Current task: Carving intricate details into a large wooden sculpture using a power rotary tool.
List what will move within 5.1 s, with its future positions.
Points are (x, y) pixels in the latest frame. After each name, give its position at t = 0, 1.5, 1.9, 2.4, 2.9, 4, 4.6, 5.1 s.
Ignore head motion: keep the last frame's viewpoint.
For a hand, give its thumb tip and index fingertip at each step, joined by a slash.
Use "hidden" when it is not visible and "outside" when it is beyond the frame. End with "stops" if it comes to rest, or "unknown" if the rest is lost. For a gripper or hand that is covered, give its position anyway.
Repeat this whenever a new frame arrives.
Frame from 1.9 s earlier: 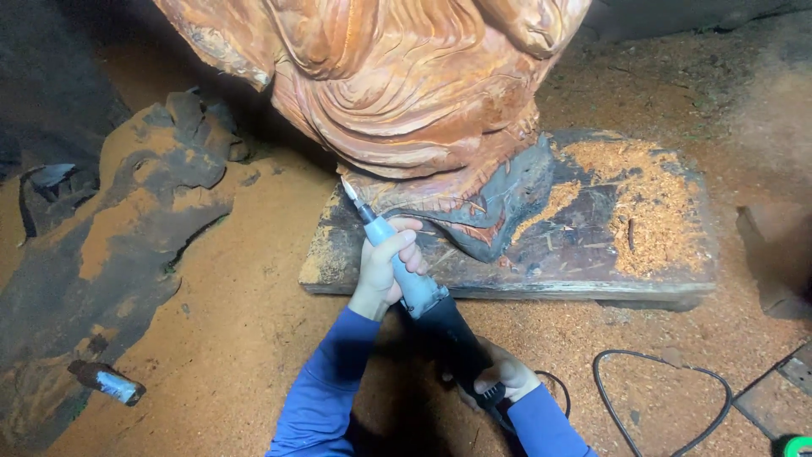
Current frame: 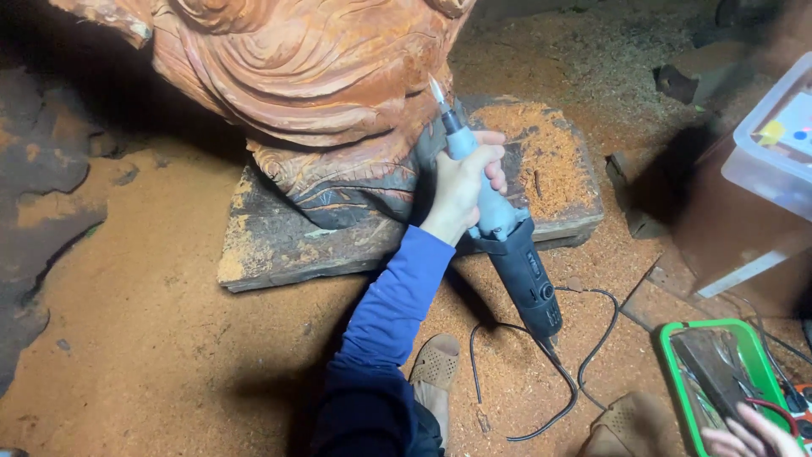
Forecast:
grey and black corded rotary grinder: (502, 228) (483, 109) (482, 117) (472, 127) (470, 132) (478, 138) (484, 143) (495, 142)
left hand: (499, 149)/(500, 140) (464, 13)/(453, 24) (469, 27)/(456, 33) (463, 41)/(457, 44) (466, 46)/(455, 48) (471, 53)/(457, 54) (474, 58)/(466, 63) (481, 53)/(477, 60)

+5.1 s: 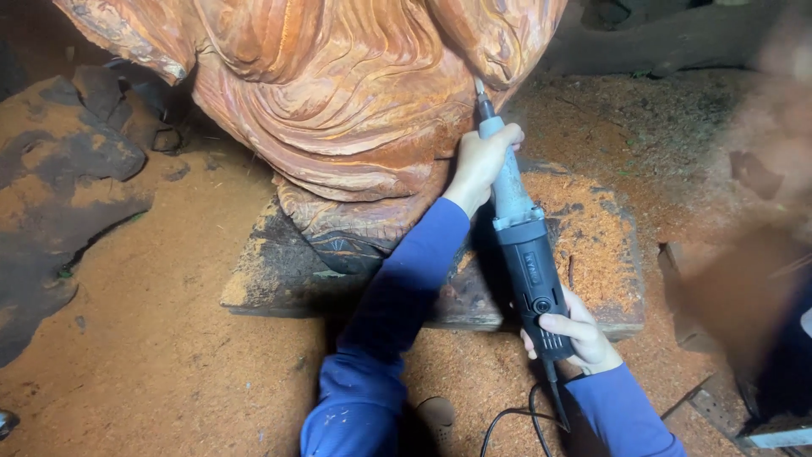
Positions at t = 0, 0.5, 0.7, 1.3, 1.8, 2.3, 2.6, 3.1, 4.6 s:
grey and black corded rotary grinder: (520, 230) (541, 220) (542, 220) (543, 220) (538, 220) (540, 227) (548, 229) (553, 226) (595, 215)
left hand: (519, 135)/(514, 140) (524, 120)/(531, 87) (525, 121)/(536, 119) (526, 120)/(537, 97) (524, 122)/(535, 97) (526, 129)/(533, 125) (538, 128)/(538, 86) (542, 125)/(539, 131) (565, 115)/(564, 86)
right hand: (539, 322)/(529, 293) (548, 313)/(558, 269) (550, 314)/(559, 269) (552, 311)/(559, 268) (545, 310)/(555, 265) (545, 310)/(561, 264) (553, 311)/(567, 260) (558, 312)/(566, 267) (617, 303)/(624, 246)

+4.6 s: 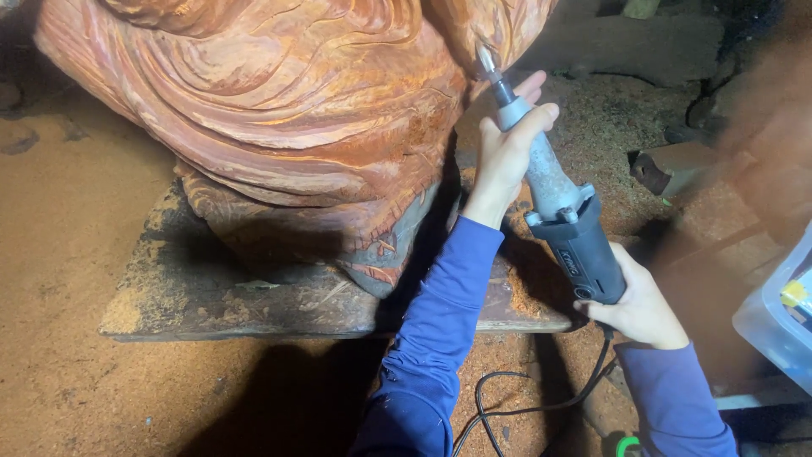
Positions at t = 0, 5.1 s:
grey and black corded rotary grinder: (566, 220) (663, 162)
left hand: (553, 110)/(546, 76) (604, 73)/(574, 40)

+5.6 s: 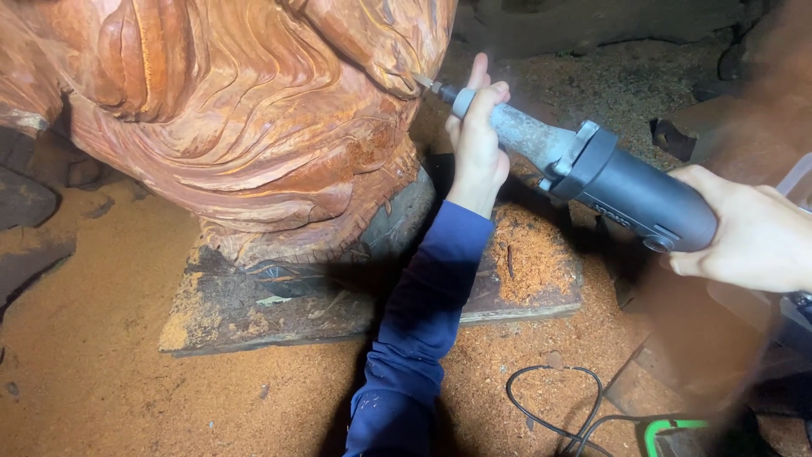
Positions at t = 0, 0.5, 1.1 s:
grey and black corded rotary grinder: (584, 165) (583, 170) (588, 185)
left hand: (504, 92)/(486, 60) (507, 97)/(495, 65) (503, 103)/(513, 90)

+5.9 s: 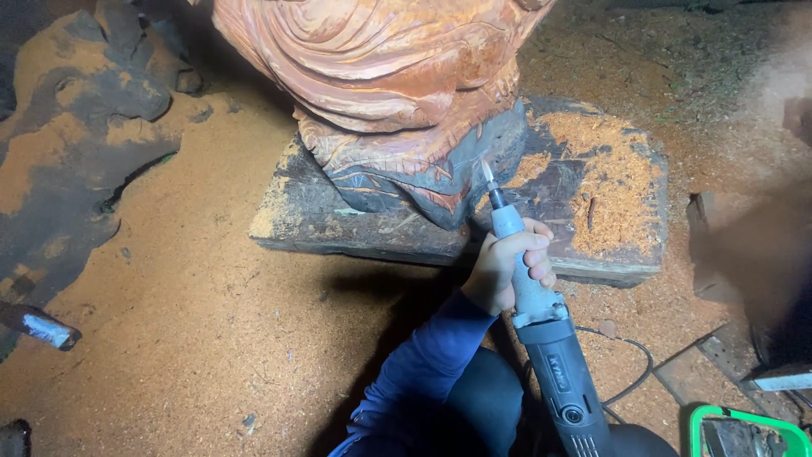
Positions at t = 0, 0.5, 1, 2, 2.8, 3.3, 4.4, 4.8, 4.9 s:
grey and black corded rotary grinder: (546, 330) (546, 329) (544, 326) (538, 201) (546, 185) (540, 191) (533, 199) stops
left hand: (549, 243)/(552, 234) (550, 243)/(553, 231) (549, 238)/(553, 228) (561, 126)/(549, 134) (554, 123)/(548, 118) (551, 127)/(546, 124) stops

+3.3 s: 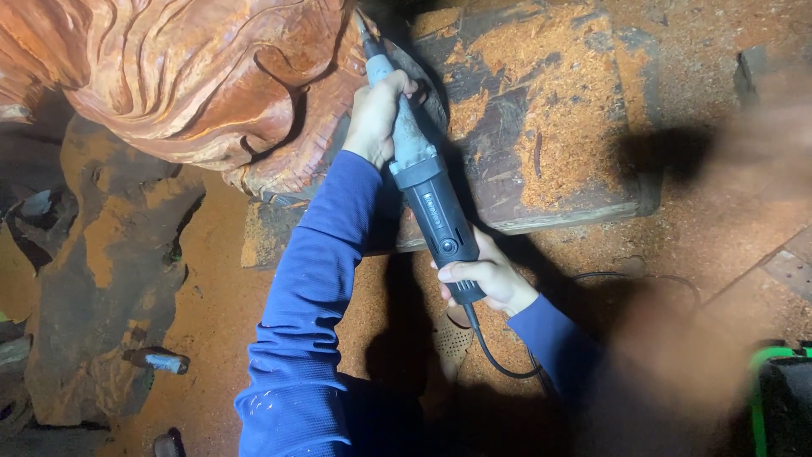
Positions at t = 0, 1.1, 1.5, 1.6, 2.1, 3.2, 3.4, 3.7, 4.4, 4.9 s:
grey and black corded rotary grinder: (420, 173) (421, 181) (423, 181) (424, 181) (425, 185) (431, 188) (431, 187) (433, 185) (441, 181) (439, 177)
left hand: (412, 90)/(406, 88) (405, 96)/(416, 80) (405, 98)/(418, 81) (406, 98)/(418, 83) (405, 102)/(419, 90) (403, 111)/(414, 92) (403, 111)/(411, 97) (403, 108)/(411, 95) (406, 104)/(412, 87) (411, 92)/(408, 92)
right hand: (439, 277)/(435, 239) (445, 277)/(439, 234) (450, 279)/(443, 232) (450, 278)/(445, 234) (455, 278)/(449, 234) (463, 279)/(461, 240) (465, 278)/(466, 240) (473, 279)/(472, 240) (486, 275)/(482, 233) (470, 271)/(466, 229)

